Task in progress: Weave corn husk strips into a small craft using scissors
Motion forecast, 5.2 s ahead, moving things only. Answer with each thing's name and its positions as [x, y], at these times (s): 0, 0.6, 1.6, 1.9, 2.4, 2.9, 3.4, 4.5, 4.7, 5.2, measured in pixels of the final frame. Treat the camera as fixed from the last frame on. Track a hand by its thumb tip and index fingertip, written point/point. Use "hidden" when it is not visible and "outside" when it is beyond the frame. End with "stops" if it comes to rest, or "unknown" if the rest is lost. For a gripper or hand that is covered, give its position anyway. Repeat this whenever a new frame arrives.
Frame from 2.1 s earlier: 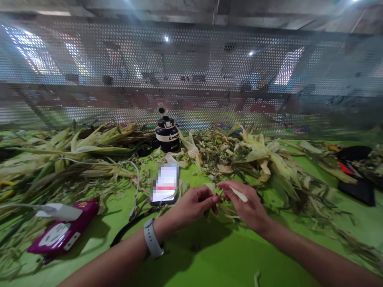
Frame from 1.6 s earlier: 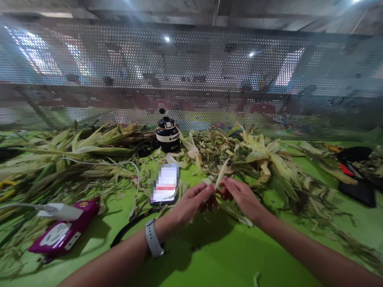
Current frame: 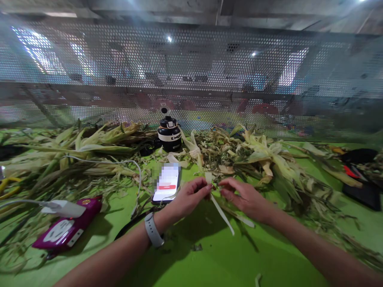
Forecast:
left hand: [213, 187]/[211, 194] [211, 184]/[219, 194] [217, 200]/[216, 201] [213, 200]/[215, 189] [220, 199]/[217, 199] [218, 199]/[218, 193] [211, 186]/[208, 182] [218, 192]/[215, 190] [217, 189]/[213, 187] [220, 192]/[214, 192]
right hand: [221, 190]/[220, 192] [222, 190]/[220, 196] [219, 196]/[223, 197] [216, 194]/[221, 198] [217, 198]/[220, 199] [217, 191]/[218, 192] [217, 193]/[217, 181] [219, 189]/[219, 191] [217, 192]/[219, 196] [217, 190]/[218, 196]

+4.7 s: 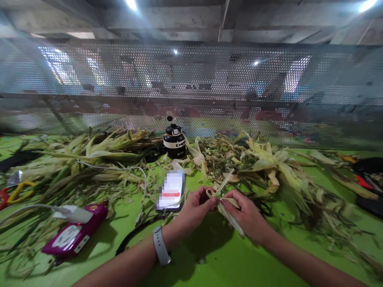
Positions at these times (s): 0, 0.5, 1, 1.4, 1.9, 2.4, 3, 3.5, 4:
pale woven corn husk strips: [217, 198] [219, 200] [225, 205] [221, 204] [227, 212] [228, 210] [226, 212] stops
left hand: [222, 198]/[217, 195] [224, 201]/[219, 201] [229, 209]/[225, 210] [225, 205]/[224, 207] [230, 214]/[227, 218] [229, 217]/[227, 219] [229, 213]/[224, 220] [230, 215]/[223, 214] [229, 213]/[219, 210]
right hand: [221, 201]/[223, 205] [221, 199]/[222, 205] [226, 209]/[228, 214] [236, 206]/[233, 203] [233, 218]/[229, 215] [231, 208]/[229, 216] [231, 216]/[227, 210] [231, 213]/[230, 217] [228, 216]/[230, 224]

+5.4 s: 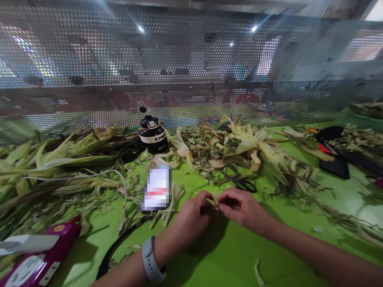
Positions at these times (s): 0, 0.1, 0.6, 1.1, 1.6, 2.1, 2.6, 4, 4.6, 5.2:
pale woven corn husk strips: [215, 203] [218, 201] [217, 213] [226, 223] [220, 207] [214, 197] [208, 190] [208, 192] [225, 226] [229, 224]
left hand: [213, 211]/[215, 209] [213, 212]/[215, 215] [226, 216]/[227, 223] [238, 231]/[230, 245] [230, 212]/[218, 224] [221, 199]/[219, 207] [213, 191]/[211, 198] [215, 193]/[213, 193] [232, 232]/[229, 234] [239, 231]/[226, 244]
right hand: [220, 208]/[218, 209] [221, 208]/[219, 209] [218, 205]/[220, 208] [218, 201]/[221, 206] [221, 193]/[226, 204] [230, 180]/[233, 192] [219, 197]/[224, 210] [225, 202]/[227, 209] [219, 205]/[217, 198] [218, 200]/[215, 201]

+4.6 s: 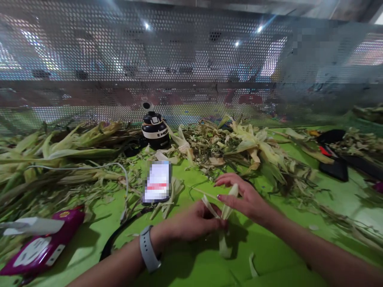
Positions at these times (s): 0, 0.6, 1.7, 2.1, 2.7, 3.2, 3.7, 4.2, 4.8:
pale woven corn husk strips: [223, 219] [226, 218] [212, 189] [208, 188] [209, 185] [223, 204] [211, 186] [212, 188] [207, 186]
left hand: [229, 225]/[226, 228] [235, 225]/[223, 236] [214, 187]/[215, 198] [213, 186]/[208, 198] [211, 185]/[211, 192] [226, 210]/[223, 222] [212, 186]/[221, 189] [216, 188]/[222, 191] [211, 183]/[210, 187]
right hand: [218, 199]/[216, 193] [217, 194]/[214, 196] [217, 198]/[222, 211] [217, 197]/[229, 213] [226, 188]/[225, 188] [218, 198]/[217, 200] [232, 193]/[228, 192] [212, 206]/[217, 217] [210, 210]/[218, 221]

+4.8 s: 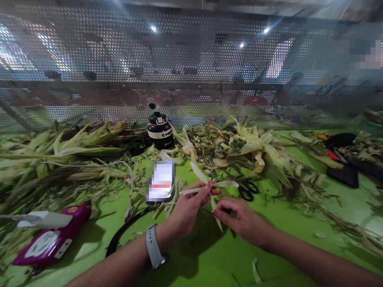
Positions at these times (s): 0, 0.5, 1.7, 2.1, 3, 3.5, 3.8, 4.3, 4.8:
pale woven corn husk strips: [210, 187] [224, 205] [224, 211] [228, 211] [220, 203] [210, 188] [207, 182] [212, 184] [210, 184]
left hand: [214, 185]/[213, 188] [230, 206]/[228, 214] [229, 207]/[228, 217] [231, 210]/[225, 226] [225, 201]/[219, 213] [215, 187]/[213, 193] [207, 180]/[212, 181] [214, 189]/[217, 187] [210, 184]/[212, 185]
right hand: [213, 211]/[220, 223] [227, 191]/[219, 192] [223, 197]/[215, 193] [229, 192]/[224, 194] [228, 187]/[238, 209] [219, 198]/[221, 208] [239, 177]/[236, 190] [211, 212]/[209, 209] [216, 205]/[219, 214]

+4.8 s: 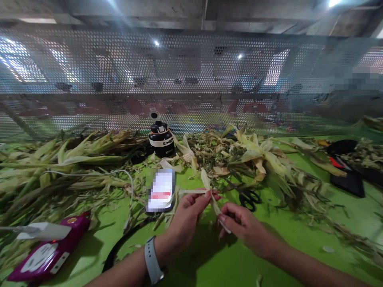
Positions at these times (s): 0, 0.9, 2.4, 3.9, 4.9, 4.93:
pale woven corn husk strips: [211, 194] [217, 201] [217, 207] [217, 200] [212, 199] [213, 200]
left hand: [211, 194]/[213, 194] [221, 206]/[220, 204] [214, 214]/[222, 212] [217, 201]/[215, 201] [215, 199]/[212, 201] [217, 200]/[213, 203]
right hand: [217, 216]/[221, 225] [226, 201]/[224, 199] [223, 209]/[224, 213] [224, 203]/[224, 207] [223, 213]/[218, 212] [224, 212]/[219, 212]

